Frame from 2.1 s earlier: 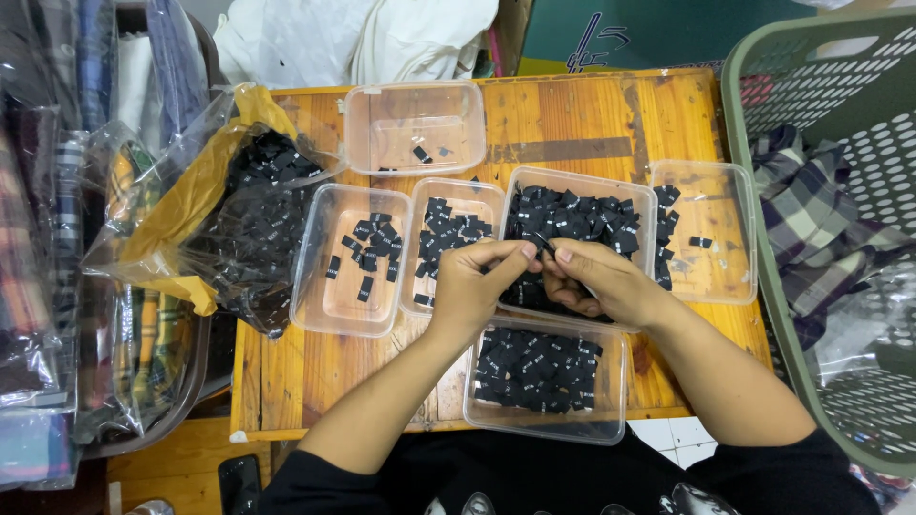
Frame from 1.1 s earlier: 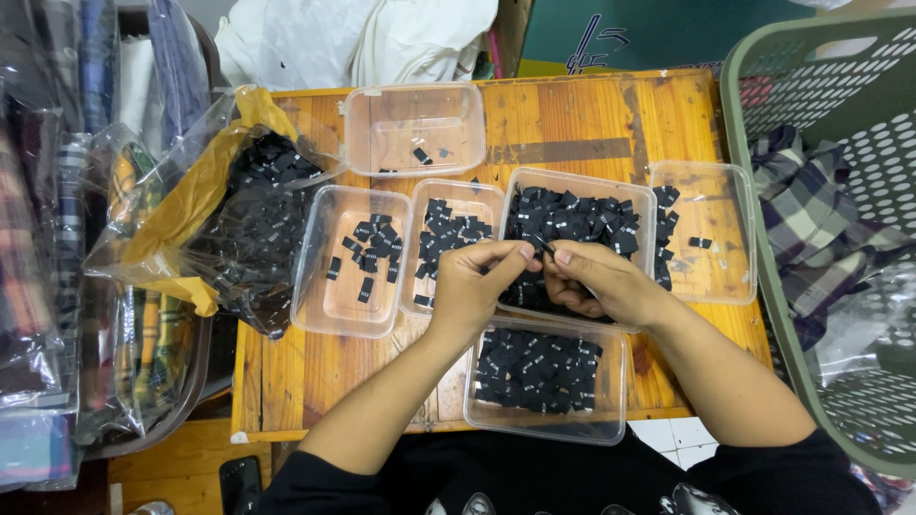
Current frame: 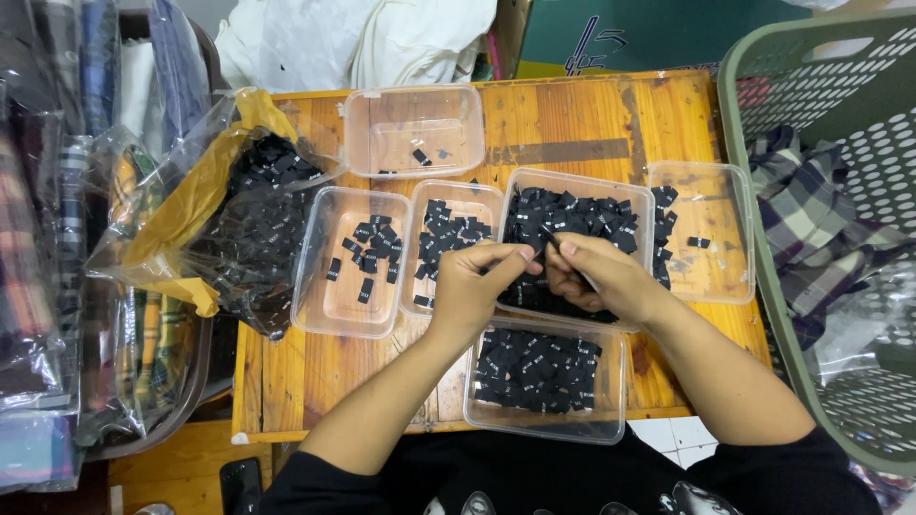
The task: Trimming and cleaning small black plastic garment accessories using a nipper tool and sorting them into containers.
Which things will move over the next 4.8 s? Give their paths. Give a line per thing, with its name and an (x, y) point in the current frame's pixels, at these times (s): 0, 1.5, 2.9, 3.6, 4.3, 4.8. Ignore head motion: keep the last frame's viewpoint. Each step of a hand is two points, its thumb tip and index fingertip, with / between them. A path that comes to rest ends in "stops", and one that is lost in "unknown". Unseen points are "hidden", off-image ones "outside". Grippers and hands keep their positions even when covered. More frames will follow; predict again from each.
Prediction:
black thread nipper: (554, 243) (654, 201) (616, 216) (634, 208) stops
small black tag: (537, 257) (432, 236) hidden hidden hidden hidden
left hand: (534, 252)/(538, 252) (429, 231)/(416, 257) (510, 239)/(512, 227) (565, 228)/(575, 214) (574, 247)/(571, 235) (562, 247)/(567, 241)
right hand: (560, 242)/(556, 272) (618, 199)/(627, 210) (578, 233)/(583, 222) (600, 216)/(614, 240) (582, 238)/(586, 223) (583, 242)/(589, 223)

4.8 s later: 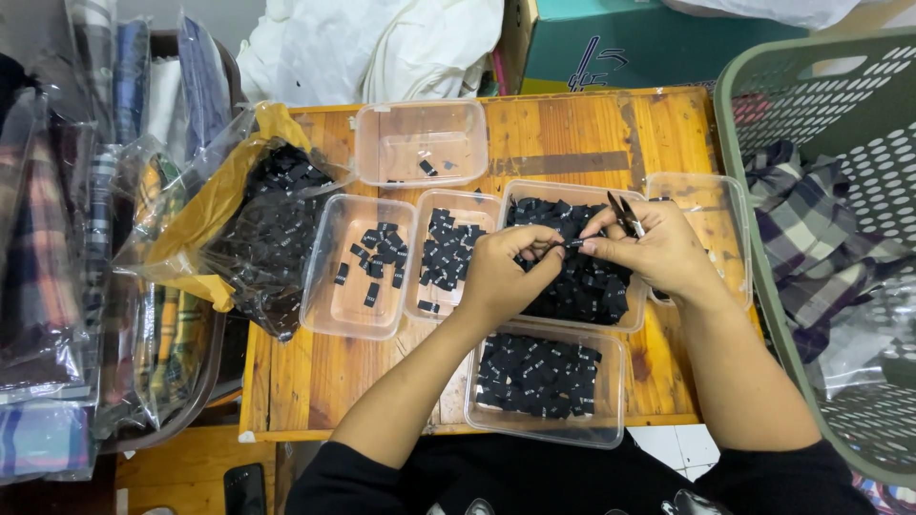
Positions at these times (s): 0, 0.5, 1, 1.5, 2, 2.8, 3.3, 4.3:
black thread nipper: (627, 216) hidden hidden hidden hidden hidden (607, 210) (569, 241)
small black tag: (572, 245) (575, 246) (552, 231) (553, 231) (566, 235) (575, 244) (561, 242) (557, 238)
left hand: (560, 252)/(564, 246) (568, 243)/(571, 240) (550, 232)/(553, 227) (552, 232)/(551, 226) (559, 241)/(557, 234) (578, 255)/(570, 238) (562, 240)/(563, 235) (556, 243)/(552, 240)
right hand: (580, 247)/(586, 230) (579, 251)/(586, 253) (579, 241)/(590, 243) (574, 248)/(592, 257) (573, 234)/(579, 226) (576, 242)/(578, 242) (610, 209)/(583, 241) (575, 225)/(590, 273)

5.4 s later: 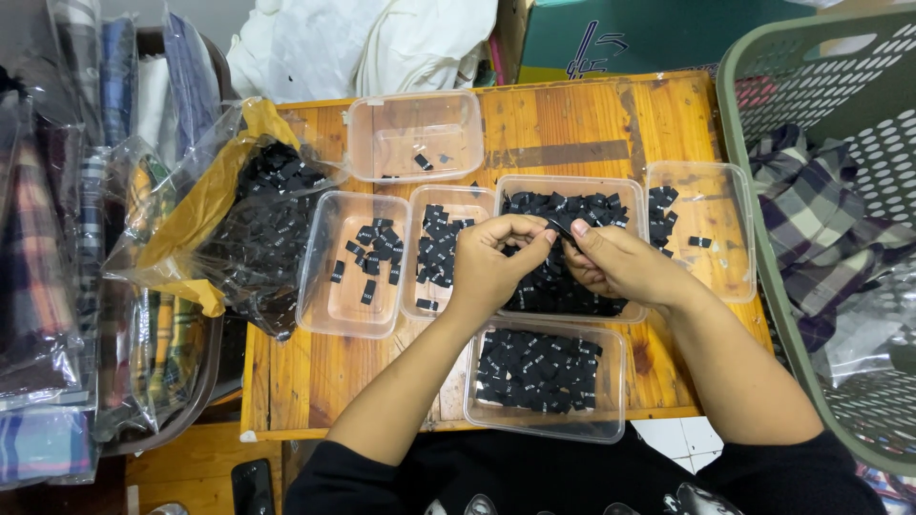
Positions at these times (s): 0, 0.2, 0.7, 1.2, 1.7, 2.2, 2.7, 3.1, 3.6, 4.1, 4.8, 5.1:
black thread nipper: (565, 235) (565, 234) (566, 234) (566, 234) (564, 234) (595, 222) (600, 216) (606, 212) (590, 236) (558, 229) stops
left hand: (553, 238)/(549, 234) (553, 238)/(550, 236) (553, 239)/(549, 235) (554, 239)/(550, 236) (553, 239)/(549, 236) (551, 231)/(555, 226) (548, 233)/(545, 225) (548, 241)/(552, 242) (548, 231)/(547, 223) (543, 224)/(540, 216) (550, 230)/(551, 223) (549, 230)/(551, 224)
right hand: (571, 215)/(590, 265) (570, 215)/(592, 264) (571, 215)/(592, 266) (570, 216)/(594, 266) (569, 215)/(593, 266) (552, 243)/(555, 235) (562, 240)/(559, 232) (569, 233)/(566, 225) (590, 207)/(564, 247) (569, 222)/(559, 267) stops

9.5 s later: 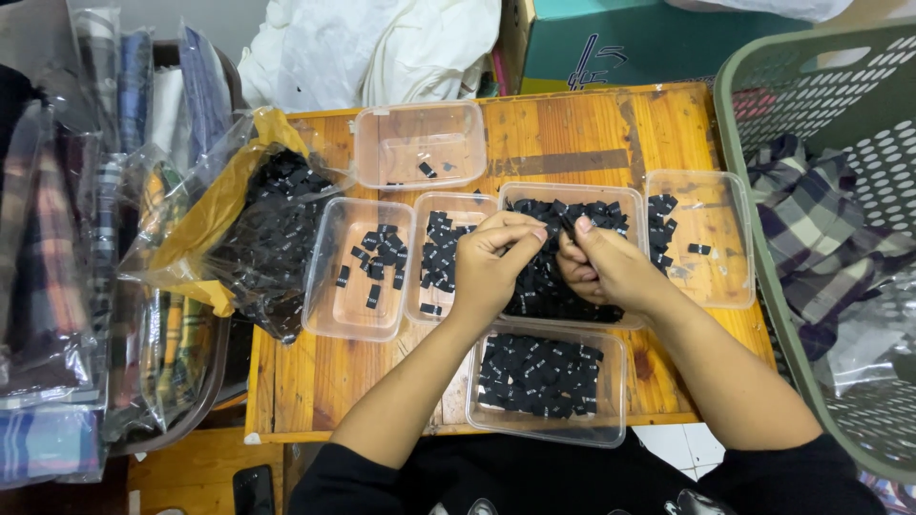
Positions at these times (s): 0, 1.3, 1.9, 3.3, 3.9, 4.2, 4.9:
black thread nipper: (570, 229) (593, 211) (587, 213) (601, 234) (601, 220) (597, 223) (563, 237)
small black tag: (548, 232) (403, 239) hidden hidden hidden hidden hidden
left hand: (545, 234)/(550, 229) (399, 245)/(412, 238) (352, 249)/(352, 279) (544, 264)/(539, 244) (556, 254)/(550, 255) (553, 255)/(548, 256) (540, 238)/(546, 247)
right hand: (582, 215)/(579, 263) (599, 217)/(600, 251) (593, 218)/(596, 250) (566, 239)/(566, 238) (565, 229)/(561, 227) (563, 236)/(564, 231) (573, 227)/(576, 271)

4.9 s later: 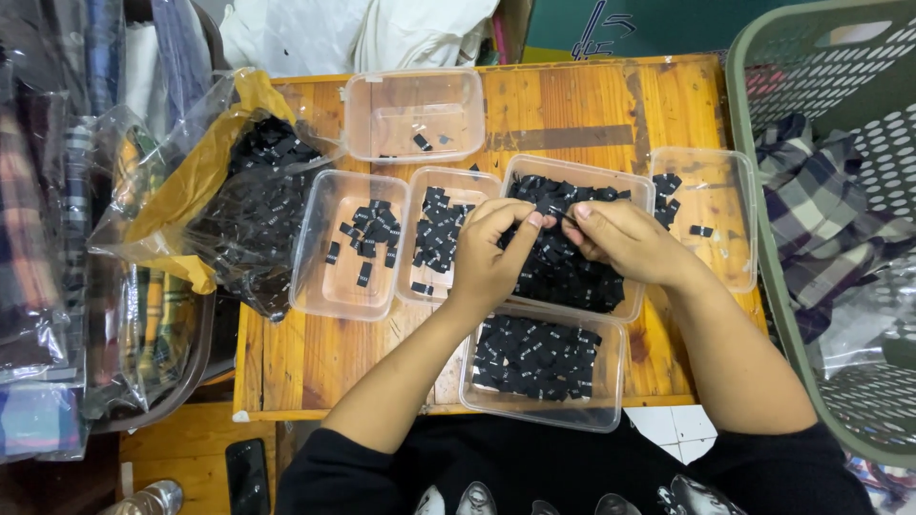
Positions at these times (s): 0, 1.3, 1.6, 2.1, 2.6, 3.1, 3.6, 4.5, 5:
black thread nipper: (564, 213) (558, 218) (559, 218) (558, 219) (558, 219) (559, 218) (559, 219) (600, 217) (605, 201)
small black tag: (548, 216) (548, 222) (549, 222) (551, 223) (551, 224) (552, 226) (552, 226) (560, 231) (559, 228)
left hand: (540, 214)/(546, 224) (540, 223)/(548, 228) (541, 223)/(550, 228) (542, 226)/(547, 230) (543, 226)/(548, 231) (545, 229)/(549, 231) (544, 229)/(548, 231) (556, 239)/(558, 226) (551, 236)/(548, 234)
right hand: (575, 203)/(576, 249) (572, 206)/(582, 254) (572, 206)/(583, 253) (572, 205)/(582, 254) (572, 208)/(584, 254) (571, 210)/(583, 255) (570, 208)/(587, 255) (562, 245)/(559, 232) (566, 218)/(562, 214)

